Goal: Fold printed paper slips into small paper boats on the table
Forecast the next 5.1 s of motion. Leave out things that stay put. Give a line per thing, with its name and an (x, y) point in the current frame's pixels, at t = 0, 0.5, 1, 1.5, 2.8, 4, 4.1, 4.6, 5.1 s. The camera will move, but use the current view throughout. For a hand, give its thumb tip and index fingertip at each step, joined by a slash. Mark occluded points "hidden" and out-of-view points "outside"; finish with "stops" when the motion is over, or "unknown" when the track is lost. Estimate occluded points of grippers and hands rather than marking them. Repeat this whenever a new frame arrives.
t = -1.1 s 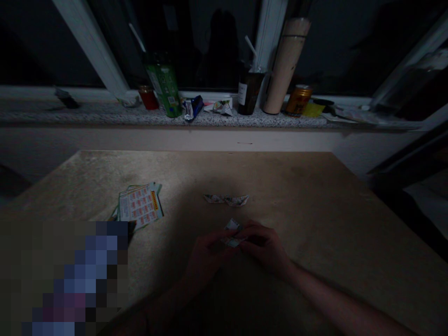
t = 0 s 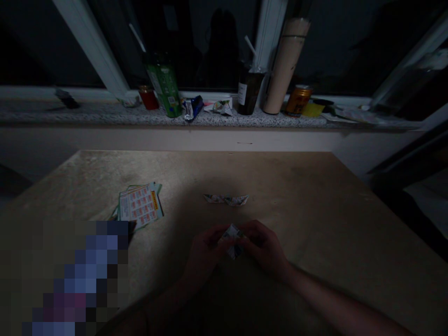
left hand: (233, 238)/(233, 228) (234, 238)/(237, 240) (232, 237)/(236, 242) (233, 237)/(235, 245) (232, 241)/(236, 248) (229, 237)/(231, 247) (227, 236)/(230, 244) (224, 236)/(230, 244) (235, 239)/(234, 249)
right hand: (237, 241)/(239, 233) (238, 241)/(238, 226) (237, 242)/(237, 226) (239, 240)/(242, 255) (239, 239)/(244, 256) (238, 240)/(240, 255) (239, 238)/(242, 253) stops

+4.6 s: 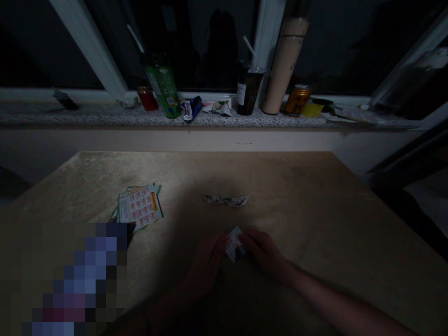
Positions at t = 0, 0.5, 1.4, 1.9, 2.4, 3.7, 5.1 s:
left hand: (224, 238)/(230, 245) (235, 240)/(234, 251) (229, 238)/(233, 242) (232, 239)/(233, 246) (232, 239)/(232, 247) (233, 240)/(229, 255) (223, 240)/(226, 247)

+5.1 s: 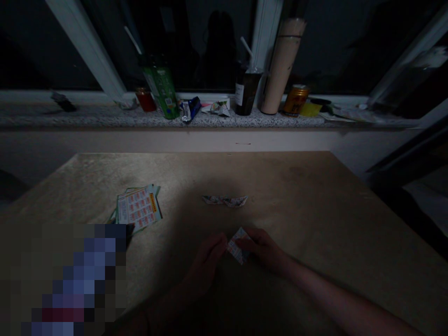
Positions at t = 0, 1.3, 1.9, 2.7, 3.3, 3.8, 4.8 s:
folded printed paper slip: (240, 245) (228, 243) (235, 237) (237, 242) (230, 236) (231, 240) (227, 241)
left hand: (223, 240)/(225, 248) (231, 240)/(231, 253) (224, 234)/(223, 217) (230, 259)/(238, 226) (228, 237)/(235, 231) (224, 233)/(232, 227) (221, 232)/(225, 230)
right hand: (237, 242)/(236, 251) (236, 239)/(244, 256) (242, 232)/(248, 248) (233, 256)/(238, 259) (235, 243)/(239, 247) (239, 238)/(245, 238) (232, 261)/(228, 249)

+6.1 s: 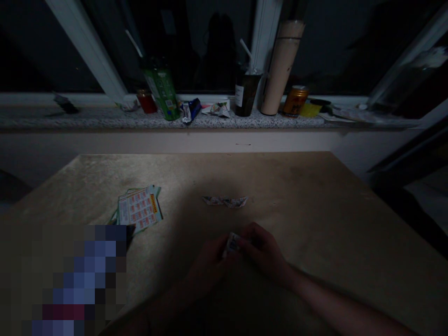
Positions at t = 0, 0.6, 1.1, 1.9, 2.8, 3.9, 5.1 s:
folded printed paper slip: (232, 245) (232, 241) (236, 237) (237, 235) (245, 237) stops
left hand: (239, 251)/(238, 254) (238, 244)/(234, 256) (233, 239)/(231, 259) (228, 236)/(228, 256) (233, 243)/(233, 257) (232, 241)/(233, 252) (235, 244)/(239, 258)
right hand: (238, 240)/(242, 242) (237, 240)/(242, 238) (239, 235)/(243, 241) (241, 232)/(244, 238) (235, 244)/(238, 250) (239, 238)/(240, 244) (236, 241)/(240, 251)

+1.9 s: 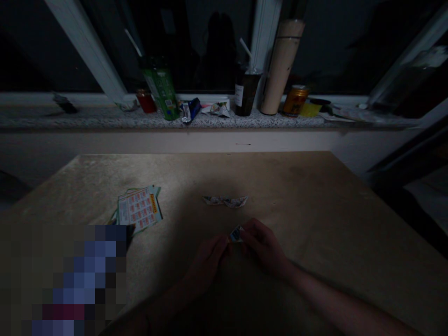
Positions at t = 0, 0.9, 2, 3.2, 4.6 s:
folded printed paper slip: (237, 235) (245, 237) stops
left hand: (228, 235)/(228, 256) (232, 242)/(232, 257) (232, 240)/(233, 252) (235, 244)/(239, 257) (231, 242)/(232, 253)
right hand: (241, 232)/(243, 238) (235, 243)/(238, 249) (239, 237)/(240, 244) (236, 241)/(240, 251) (239, 234)/(244, 248)

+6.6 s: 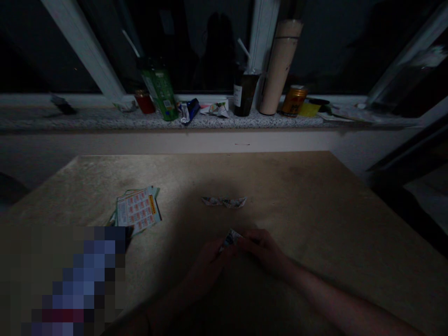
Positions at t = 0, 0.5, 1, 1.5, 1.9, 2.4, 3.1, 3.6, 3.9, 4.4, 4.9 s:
folded printed paper slip: (231, 239) (229, 237) (234, 233) (237, 237) (240, 239) (241, 239) (239, 248) (239, 248) (238, 249) (238, 240) (233, 233)
left hand: (235, 245)/(232, 260) (233, 241)/(228, 259) (225, 235)/(223, 251) (230, 238)/(230, 257) (230, 241)/(230, 257) (230, 242)/(230, 260) (234, 244)/(233, 262) (241, 254)/(235, 240) (236, 255)/(241, 234) (233, 248)/(237, 233) (233, 245)/(239, 241)
right hand: (239, 240)/(241, 256) (238, 239)/(247, 255) (241, 234)/(244, 251) (236, 240)/(239, 254) (234, 246)/(239, 260) (236, 246)/(240, 259) (237, 237)/(240, 250) (238, 236)/(239, 248) (238, 234)/(238, 245) (242, 233)/(239, 226) (235, 246)/(237, 224)

